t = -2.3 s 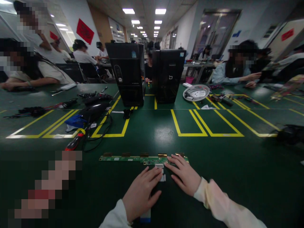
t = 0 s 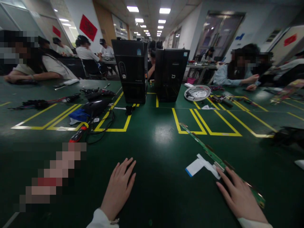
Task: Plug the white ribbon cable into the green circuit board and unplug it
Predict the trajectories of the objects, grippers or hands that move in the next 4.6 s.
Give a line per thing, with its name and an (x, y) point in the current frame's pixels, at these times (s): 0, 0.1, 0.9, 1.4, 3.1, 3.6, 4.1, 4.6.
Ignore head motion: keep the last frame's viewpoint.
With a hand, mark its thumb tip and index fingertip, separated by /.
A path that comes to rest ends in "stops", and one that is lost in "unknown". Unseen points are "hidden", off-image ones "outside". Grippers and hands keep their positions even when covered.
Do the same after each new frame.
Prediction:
long green circuit board: (214, 157) (224, 158) (248, 152) (260, 150) hidden (262, 147) stops
white ribbon cable: (200, 164) (207, 160) (228, 150) (239, 144) hidden (242, 147) (216, 158) (183, 172)
right hand: (219, 183)/(217, 167) (225, 181)/(226, 167) unknown

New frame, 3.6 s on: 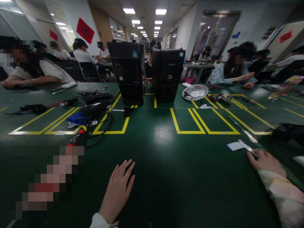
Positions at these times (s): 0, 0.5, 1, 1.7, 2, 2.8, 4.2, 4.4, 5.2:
long green circuit board: (259, 145) (260, 147) (260, 147) (260, 147) (260, 147) (260, 147) (233, 151) (234, 151) (230, 153)
white ribbon cable: (240, 145) (215, 157) (182, 172) (142, 187) stops

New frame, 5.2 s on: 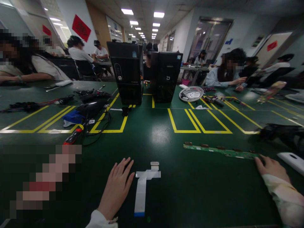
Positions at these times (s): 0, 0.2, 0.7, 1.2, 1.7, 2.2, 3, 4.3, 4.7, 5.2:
long green circuit board: (223, 151) (221, 151) (179, 145) (152, 150) (147, 150) stops
white ribbon cable: (142, 184) (142, 184) (142, 184) (142, 184) (142, 184) (142, 183) (148, 168) (148, 167) stops
right hand: (257, 156)/(260, 157) (251, 155)/(256, 155) (204, 149)/(210, 145) (181, 155)/(184, 146) (181, 151)/(175, 147) (177, 156)/(171, 151) (171, 165)/(166, 154) stops

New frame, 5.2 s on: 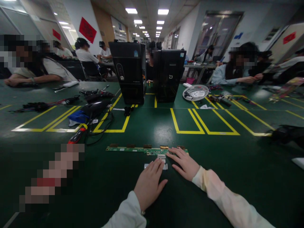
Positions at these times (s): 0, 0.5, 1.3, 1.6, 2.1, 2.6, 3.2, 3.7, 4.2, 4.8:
long green circuit board: (147, 150) (147, 150) (148, 150) (148, 150) (148, 150) (148, 151) (148, 153) (145, 152) (149, 152) (199, 161)
white ribbon cable: (147, 167) (146, 166) (147, 167) (147, 168) (148, 170) (148, 173) (150, 174) (150, 174) (153, 174) (187, 174)
left hand: (165, 180)/(165, 163) (167, 179)/(165, 162) (170, 179)/(164, 162) (171, 177)/(164, 161) (173, 176)/(165, 161) (170, 172)/(165, 160) (142, 173)/(139, 159) (128, 174)/(127, 163) (129, 174)/(129, 162) (130, 174)/(129, 162)

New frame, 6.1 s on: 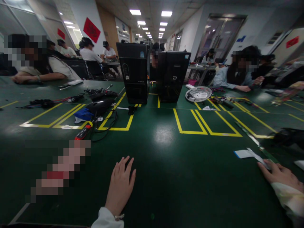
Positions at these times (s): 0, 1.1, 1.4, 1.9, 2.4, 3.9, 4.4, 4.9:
long green circuit board: (266, 153) (266, 152) (266, 152) (266, 152) (266, 152) hidden hidden (228, 162)
white ribbon cable: (248, 154) (165, 174) (140, 178) (139, 182) stops
right hand: (260, 161)/(266, 161) (174, 187)/(169, 169) (145, 199)/(143, 176) (148, 202)/(141, 182) (249, 158)/(266, 158) unknown

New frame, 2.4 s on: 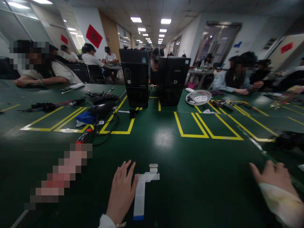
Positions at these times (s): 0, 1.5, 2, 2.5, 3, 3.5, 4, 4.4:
long green circuit board: (267, 155) hidden hidden (231, 166) (164, 154) (154, 152) (151, 151) (148, 153)

